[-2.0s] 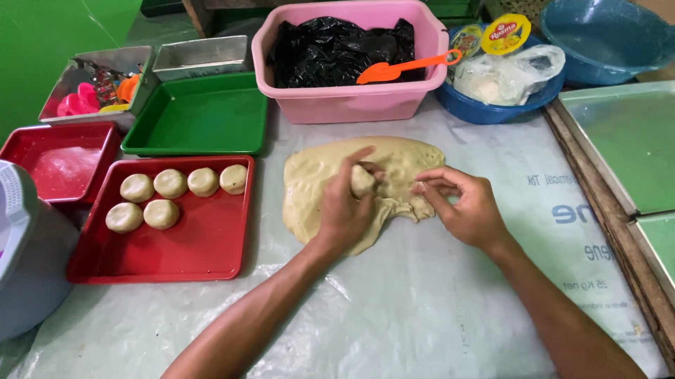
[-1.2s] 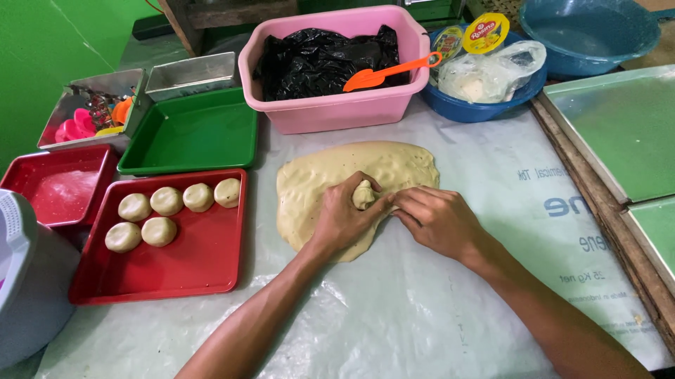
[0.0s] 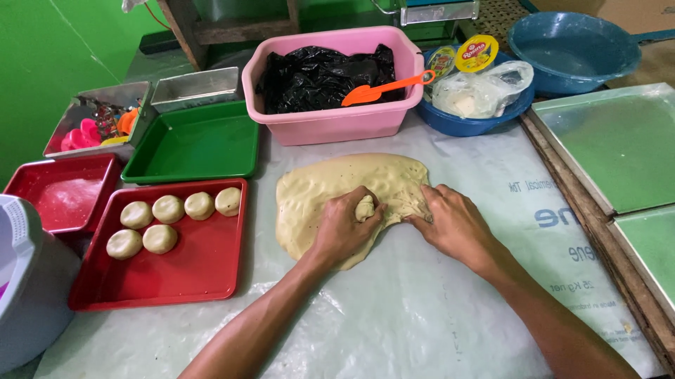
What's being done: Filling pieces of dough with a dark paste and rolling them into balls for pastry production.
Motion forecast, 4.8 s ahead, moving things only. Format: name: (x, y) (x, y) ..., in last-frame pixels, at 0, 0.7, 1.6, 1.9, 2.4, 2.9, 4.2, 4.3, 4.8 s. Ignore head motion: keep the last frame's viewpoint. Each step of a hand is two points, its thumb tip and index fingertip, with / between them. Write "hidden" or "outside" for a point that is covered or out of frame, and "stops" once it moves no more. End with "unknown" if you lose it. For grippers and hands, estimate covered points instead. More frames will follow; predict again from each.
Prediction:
small pale dough ball: (365, 207) (367, 209) (363, 206) (349, 201) (375, 206) (350, 192) (353, 196) (352, 194) (353, 190)
left hand: (386, 210)/(374, 209) (387, 211)/(377, 209) (382, 209)/(380, 207) (377, 203)/(373, 195) (404, 217)/(394, 195) (370, 190)/(374, 182) (357, 184)/(364, 210) (358, 187)/(362, 208) (343, 174)/(351, 155)
right hand: (411, 219)/(426, 188) (420, 221)/(434, 214) (431, 217)/(453, 226) (428, 215)/(437, 230) (389, 224)/(390, 207) (405, 211)/(400, 200) (399, 216)/(394, 205) stops

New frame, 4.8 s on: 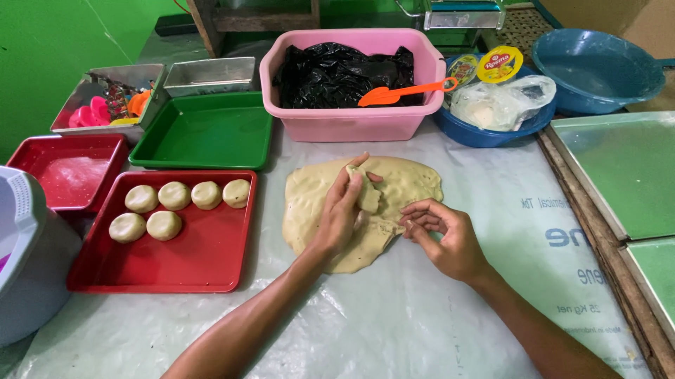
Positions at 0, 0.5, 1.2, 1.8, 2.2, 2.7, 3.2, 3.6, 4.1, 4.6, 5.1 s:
small pale dough ball: (365, 193) (351, 199) (351, 202) (353, 199) (351, 198) (357, 193) (357, 197) (362, 181) (365, 190) (370, 214) (367, 211)
left hand: (357, 175)/(365, 157) (357, 168)/(360, 202) (359, 187)/(358, 170) (368, 175)/(371, 207) (376, 187)/(366, 215) (374, 186)/(384, 194) (378, 183)/(375, 216) (340, 168)/(357, 161) (341, 167)/(363, 176) (381, 192)/(384, 223) (385, 204)/(376, 221)
right hand: (409, 223)/(403, 214) (409, 224)/(402, 218) (404, 229)/(397, 227) (396, 239)/(390, 231) (400, 233)/(391, 218) (400, 232)/(395, 220) (409, 230)/(400, 216) (375, 201)/(384, 177) (380, 209)/(385, 197) (385, 213)/(385, 209) (388, 208)/(389, 199)

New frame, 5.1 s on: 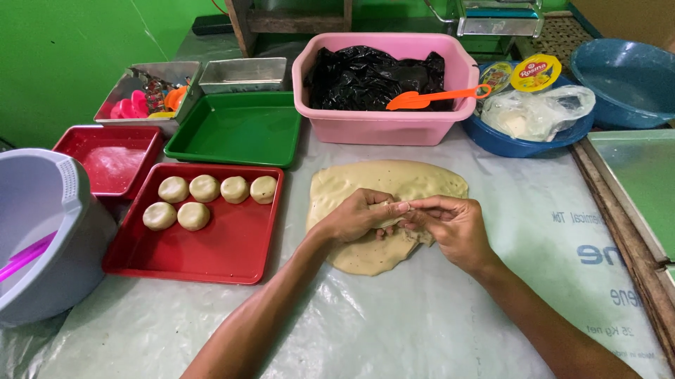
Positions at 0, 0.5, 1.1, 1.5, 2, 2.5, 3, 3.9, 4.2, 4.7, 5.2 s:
small pale dough ball: (386, 216) (382, 204) (373, 207) (369, 206) (374, 204) (376, 205) (390, 211) (388, 220) (380, 210) (381, 220) (381, 231)
left hand: (405, 209)/(395, 226) (395, 191)/(393, 201) (383, 193)/(386, 185) (393, 181)/(393, 200) (409, 214)/(391, 213) (410, 217)/(396, 214) (419, 221)/(407, 210) (386, 205)/(402, 187) (377, 193)/(399, 184) (351, 174)/(408, 183) (351, 186)/(392, 174)
right hand: (408, 213)/(408, 205) (429, 193)/(428, 183) (429, 226)/(415, 212) (405, 268)/(399, 234) (409, 244)/(403, 237) (418, 234)/(412, 227) (407, 216)/(402, 209) (427, 200)/(420, 192) (423, 200)/(422, 188) (391, 203)/(392, 199) (408, 188)/(399, 212)

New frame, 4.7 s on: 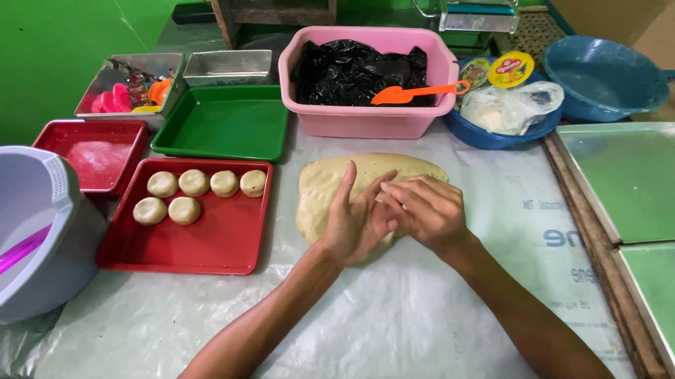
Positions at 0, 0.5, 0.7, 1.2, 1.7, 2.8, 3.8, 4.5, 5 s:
small pale dough ball: (372, 210) (373, 220) (365, 222) (360, 222) (378, 213) hidden hidden hidden (382, 246)
left hand: (344, 165)/(399, 174) (344, 176)/(384, 164) (352, 187)/(368, 162) (374, 199)/(368, 221) (330, 185)/(388, 180) (344, 206)/(329, 154) (444, 350)/(426, 211) (454, 353)/(433, 220) (402, 257)/(352, 176)
right hand: (382, 193)/(384, 189) (399, 179)/(390, 202) (381, 213)/(381, 186) (380, 230)/(383, 179) (361, 228)/(368, 196) (352, 272)/(363, 187) (468, 202)/(421, 164) (487, 203)/(436, 156) (441, 226)/(386, 183)

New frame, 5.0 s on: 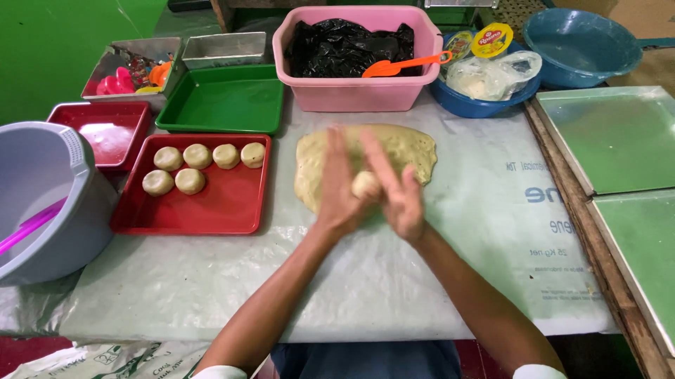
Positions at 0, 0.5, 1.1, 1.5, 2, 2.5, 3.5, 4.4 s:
small pale dough ball: (366, 185) (347, 192) (346, 187) (345, 184) (362, 165) (370, 178) (377, 176) (359, 169)
left hand: (383, 191)/(338, 129) (315, 159)/(319, 117) (403, 235)/(391, 145) (317, 140)/(319, 132) (367, 167)/(369, 162) (369, 169)/(373, 170) (375, 172)/(357, 151) (367, 162)/(369, 148)
right hand: (414, 160)/(368, 131) (371, 173)/(343, 154) (411, 141)/(374, 130) (336, 209)/(337, 151) (351, 186)/(358, 148) (348, 187)/(356, 154) (364, 182)/(361, 173) (351, 190)/(351, 156)

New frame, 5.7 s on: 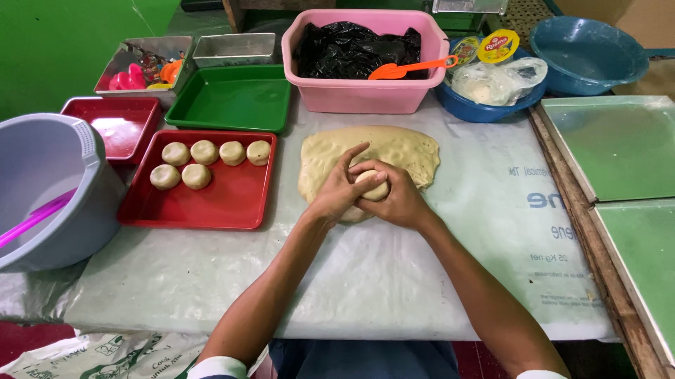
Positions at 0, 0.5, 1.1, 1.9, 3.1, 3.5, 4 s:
small pale dough ball: (372, 185) (368, 176) (368, 172) (365, 176) (361, 174) stops
left hand: (380, 180)/(364, 146) (383, 176)/(369, 143) (394, 187)/(387, 162) (386, 187)/(375, 183) (389, 186)/(379, 178) (386, 183)/(378, 178) (380, 172)/(375, 175)
right hand: (354, 202)/(351, 175) (357, 197)/(356, 164) (361, 181)/(358, 153) (357, 182)/(355, 162) (361, 183)/(356, 166) (363, 181)/(356, 164) (365, 176)/(361, 159)

